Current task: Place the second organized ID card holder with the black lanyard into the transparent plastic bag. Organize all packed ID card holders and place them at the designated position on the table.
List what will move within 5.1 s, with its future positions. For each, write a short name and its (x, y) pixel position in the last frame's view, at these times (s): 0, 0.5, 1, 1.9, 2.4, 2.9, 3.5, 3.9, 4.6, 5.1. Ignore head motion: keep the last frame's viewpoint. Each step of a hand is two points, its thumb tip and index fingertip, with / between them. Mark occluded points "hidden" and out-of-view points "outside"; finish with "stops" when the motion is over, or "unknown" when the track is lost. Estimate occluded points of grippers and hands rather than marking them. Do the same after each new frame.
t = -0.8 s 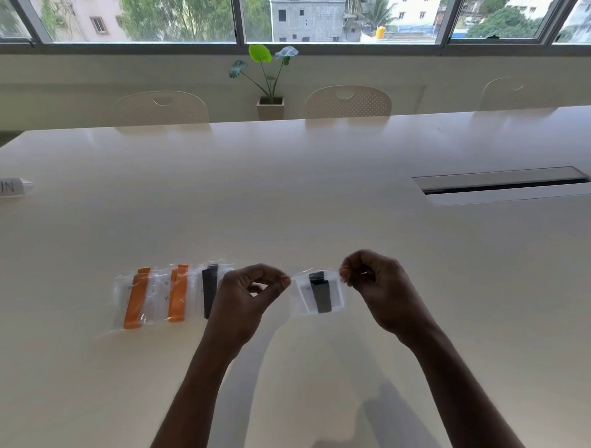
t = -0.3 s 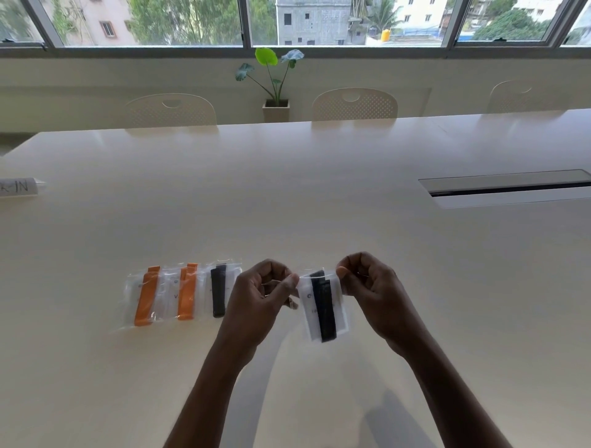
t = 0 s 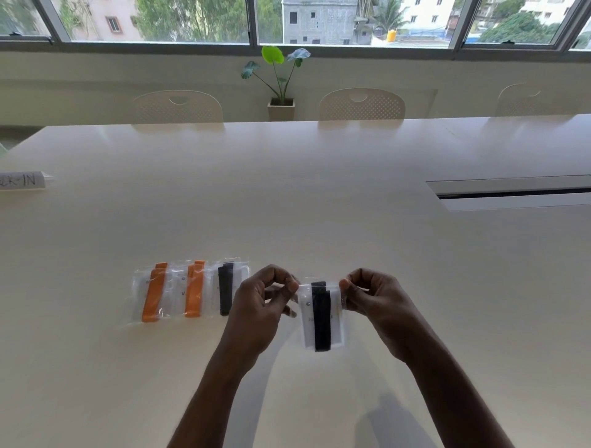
bagged ID holder with orange lanyard: (154, 292) (154, 292) (154, 292) (154, 292) (154, 292) (154, 292) (154, 292) (153, 291) (168, 290) (180, 292)
bagged ID holder with black lanyard: (226, 288) (226, 288) (226, 288) (226, 288) (226, 288) (226, 288) (226, 288) (226, 288) (212, 293) (211, 301)
bagged ID holder with black lanyard: (321, 316) (296, 311) (255, 285) (256, 277) (256, 277) (256, 277) (254, 279) (247, 279) (225, 284) (217, 288)
left hand: (294, 285)/(296, 290) (268, 289)/(271, 287) (238, 257)/(238, 258) (244, 257)/(240, 243) (269, 282)/(262, 254) (246, 283)/(235, 256) (147, 285)/(125, 280) (153, 280)/(137, 289) (184, 273)/(172, 285) (191, 291)/(186, 278)
right hand: (339, 281)/(339, 294) (315, 280)/(314, 287) (278, 261)/(279, 266) (275, 255)/(279, 255) (280, 254)/(279, 259) (281, 255)/(279, 259) (285, 256)/(283, 259) (264, 261)/(281, 280) (231, 278)/(254, 285) (214, 287)/(235, 287)

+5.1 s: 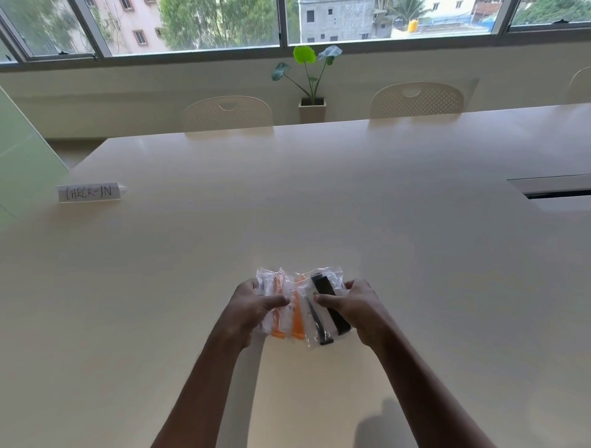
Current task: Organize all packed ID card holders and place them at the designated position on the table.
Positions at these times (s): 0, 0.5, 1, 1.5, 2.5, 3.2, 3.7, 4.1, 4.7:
bagged ID holder with orange lanyard: (275, 303) (264, 323) (214, 375) (88, 368) outside (35, 227) (36, 222) (27, 223) (33, 224)
bagged ID holder with orange lanyard: (296, 306) (287, 320) (243, 358) (127, 355) (35, 277) (60, 226) (62, 223) (56, 225) (57, 224)
bagged ID holder with black lanyard: (316, 314) (310, 317) (266, 349) (147, 350) (56, 274) (65, 225) (75, 222) stops
bagged ID holder with black lanyard: (331, 303) (328, 306) (284, 335) (166, 339) (75, 266) (78, 220) (92, 217) (97, 218) (100, 221)
left hand: (287, 302)/(277, 288) (272, 316)/(276, 311) (229, 363)/(227, 345) (112, 359)/(124, 337) (13, 274)/(39, 269) (43, 230)/(52, 229) (52, 222)/(46, 224) (42, 222)/(33, 222) (25, 222)/(23, 225)
right hand: (313, 298)/(330, 298) (315, 295)/(315, 288) (265, 340)/(267, 331) (142, 345)/(154, 323) (50, 270)/(69, 259) (55, 222)/(73, 221) (69, 217)/(91, 215) (74, 219)/(95, 216) (78, 217)/(98, 218)

